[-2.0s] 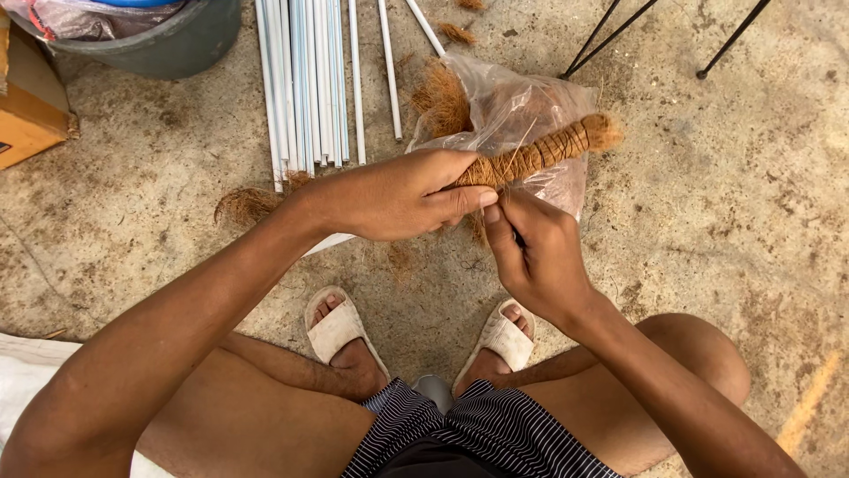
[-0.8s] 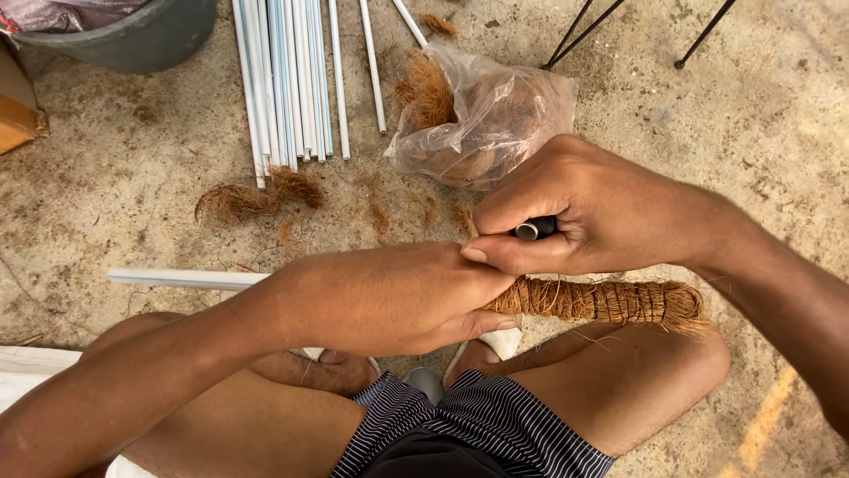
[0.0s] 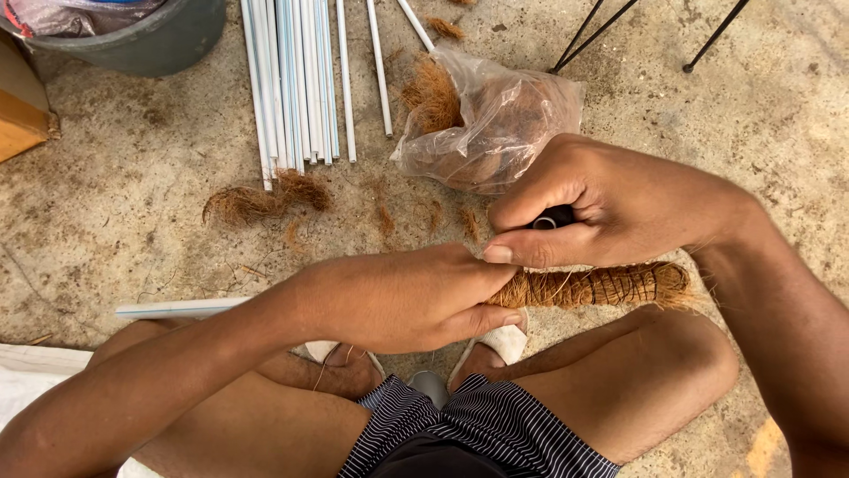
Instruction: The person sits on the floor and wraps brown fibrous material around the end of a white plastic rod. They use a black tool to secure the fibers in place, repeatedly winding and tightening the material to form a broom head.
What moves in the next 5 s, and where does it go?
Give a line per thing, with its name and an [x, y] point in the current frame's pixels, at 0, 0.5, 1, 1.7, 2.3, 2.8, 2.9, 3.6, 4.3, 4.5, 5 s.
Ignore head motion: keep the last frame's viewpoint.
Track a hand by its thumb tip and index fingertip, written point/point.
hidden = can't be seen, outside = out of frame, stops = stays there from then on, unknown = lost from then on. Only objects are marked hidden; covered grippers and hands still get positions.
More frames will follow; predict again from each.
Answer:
white rod wrapped with brown fiber: [411, 296] [414, 290] [408, 249] [476, 220] [478, 222] [472, 227] stops
black thread spool: [552, 219] [546, 207] [529, 169] [534, 175] [528, 169] stops
left hand: [509, 323]/[476, 315] [512, 320]/[478, 311] [514, 252]/[482, 255] [502, 203]/[509, 214] [457, 171]/[462, 143] [501, 205]/[492, 193] [504, 202]/[498, 188] [466, 202]/[475, 207] [436, 181]/[467, 190] [455, 194]/[466, 207] [477, 204]/[471, 215]
right hand: [505, 263]/[556, 272] [499, 230]/[555, 242] [485, 166]/[502, 183] [494, 182]/[488, 195] [488, 176]/[476, 183] [485, 177]/[479, 194] [488, 177]/[479, 193] [487, 178]/[481, 196] [490, 178]/[484, 195] [491, 178]/[487, 198] [490, 176]/[479, 192]

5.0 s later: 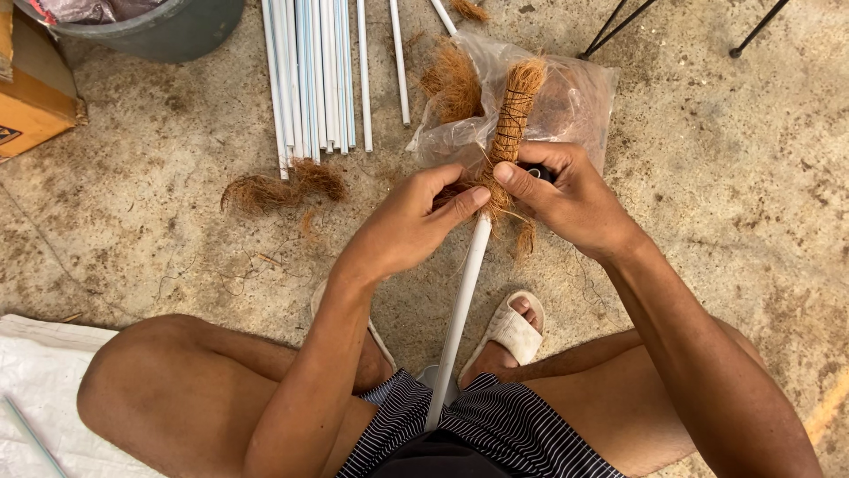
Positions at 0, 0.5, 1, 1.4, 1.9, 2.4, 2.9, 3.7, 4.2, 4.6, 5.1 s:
left hand: [484, 204]/[479, 213] [450, 175]/[450, 168] [494, 217]/[486, 204] [434, 196]/[431, 191] [403, 178]/[425, 152] [436, 169]/[435, 168] [438, 155]/[442, 155] [448, 200]/[526, 248] [474, 221]/[488, 217] [464, 191]/[476, 196] [467, 193]/[460, 193]
right hand: [497, 175]/[487, 190] [497, 173]/[500, 198] [497, 173]/[492, 192] [494, 174]/[500, 199] [494, 175]/[504, 201] [494, 175]/[498, 199] [492, 175]/[499, 198] [490, 182]/[491, 201] [483, 187]/[490, 208] [492, 185]/[488, 200] [493, 183]/[491, 200]

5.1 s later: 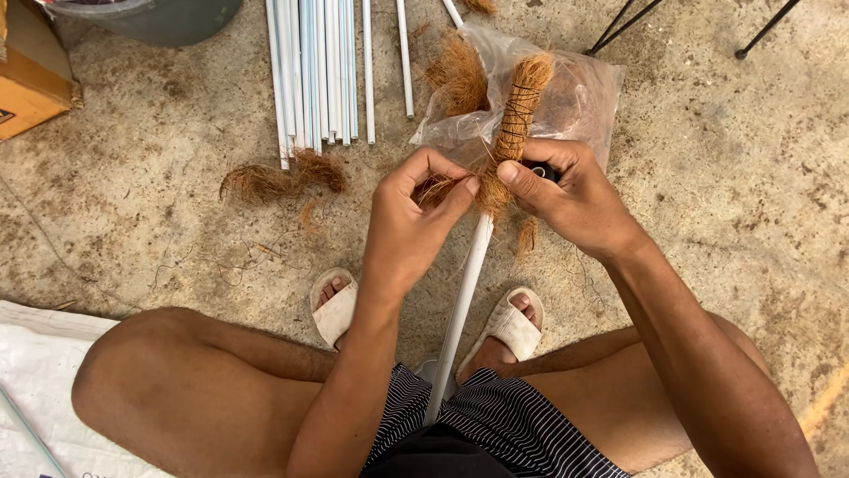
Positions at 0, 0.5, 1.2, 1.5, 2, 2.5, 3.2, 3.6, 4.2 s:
left hand: [477, 185]/[470, 184] [504, 194]/[499, 193] [493, 184]/[436, 166] [426, 179]/[506, 232] [423, 213]/[511, 223] [434, 165]/[447, 151] [400, 182]/[405, 194] [481, 227]/[464, 190] [468, 151]/[464, 153]
right hand: [504, 175]/[501, 192] [505, 175]/[500, 192] [503, 178]/[501, 198] [503, 179]/[503, 198] [501, 178]/[503, 198] [501, 178]/[499, 197] [504, 178]/[525, 208] [501, 176]/[507, 199] [502, 177]/[506, 198]

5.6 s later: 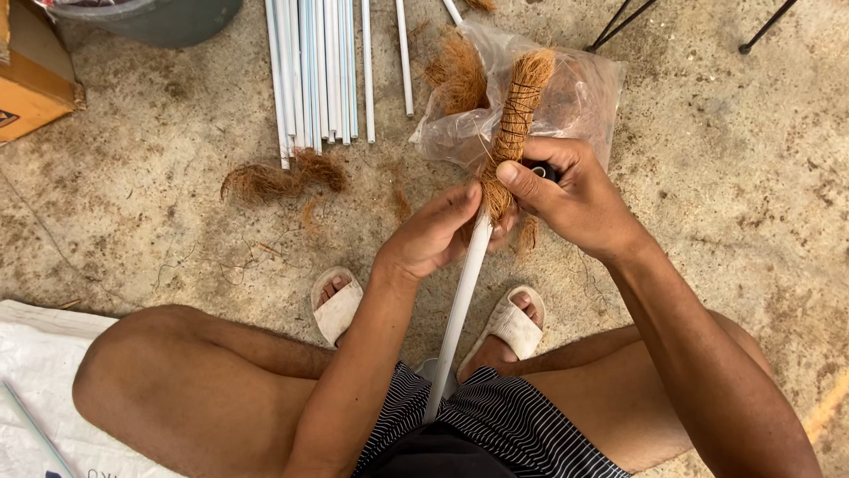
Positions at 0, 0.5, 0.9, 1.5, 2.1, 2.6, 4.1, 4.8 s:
black thread spool: [541, 171] [538, 176] [537, 168] [535, 177] [547, 181] [547, 186] [543, 191] [541, 190]
left hand: [471, 188]/[498, 214] [478, 219]/[490, 242] [466, 191]/[476, 167] [474, 203]/[484, 195] [494, 204]/[493, 190] [508, 213]/[501, 208] [435, 280]/[445, 276] [457, 218]/[458, 213]
right hand: [500, 174]/[491, 186] [500, 179]/[496, 195] [497, 171]/[492, 187] [496, 180]/[488, 191] [507, 178]/[496, 190] [506, 182]/[508, 204] [501, 187]/[504, 207] [499, 190]/[496, 201]

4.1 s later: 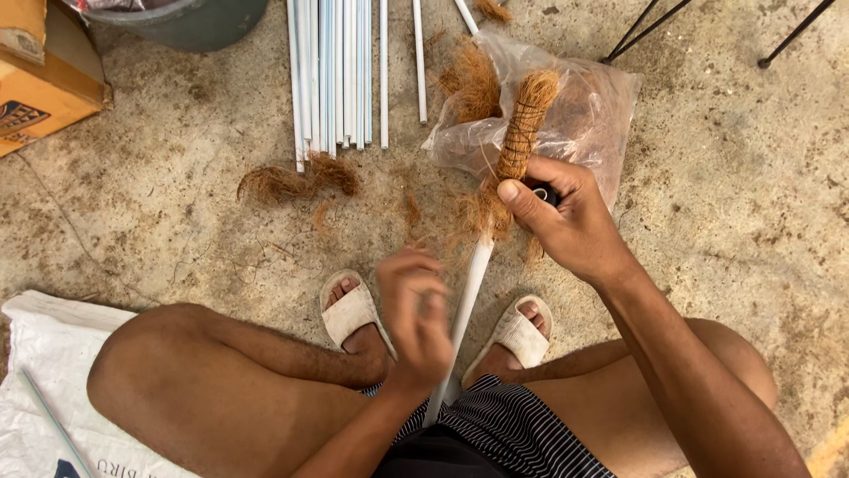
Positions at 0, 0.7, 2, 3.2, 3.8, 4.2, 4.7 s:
left hand: [434, 279]/[445, 276] [459, 219]/[461, 215] [319, 190]/[328, 198] [417, 193]/[414, 190] [474, 202]/[476, 213] [479, 204]/[482, 198] [489, 210]/[481, 174]
right hand: [502, 190]/[505, 210] [500, 192]/[498, 203] [503, 185]/[498, 198] [491, 188]/[489, 201] [496, 182]/[497, 198] [501, 182]/[495, 190] [497, 180]/[484, 178]

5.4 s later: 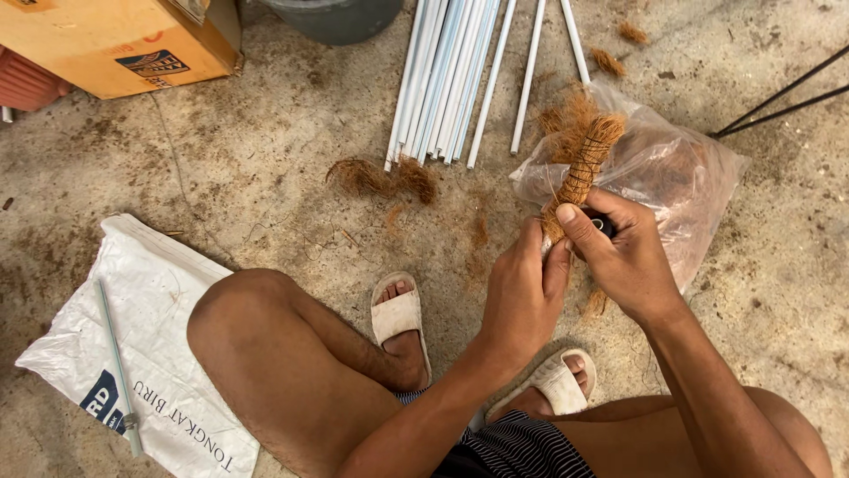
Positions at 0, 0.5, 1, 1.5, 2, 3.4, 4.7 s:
white rod wrapped with brown fiber: [541, 255] [536, 247] [547, 293] [546, 296] [582, 366] [552, 269] [544, 266]
black thread spool: [598, 226] [589, 220] [612, 277] [615, 275] hidden [603, 255] [591, 253]
left hand: [566, 243]/[554, 234] [556, 236]/[553, 221] [506, 258]/[509, 202] [539, 301]/[559, 282] [568, 386]/[572, 385] [586, 218]/[573, 211] [618, 172]/[632, 153]
right hand: [563, 214]/[563, 233] [546, 225]/[548, 228] [561, 280]/[569, 278] [566, 283]/[560, 268] [629, 382]/[617, 370] [555, 247]/[552, 222] [549, 247]/[547, 237]

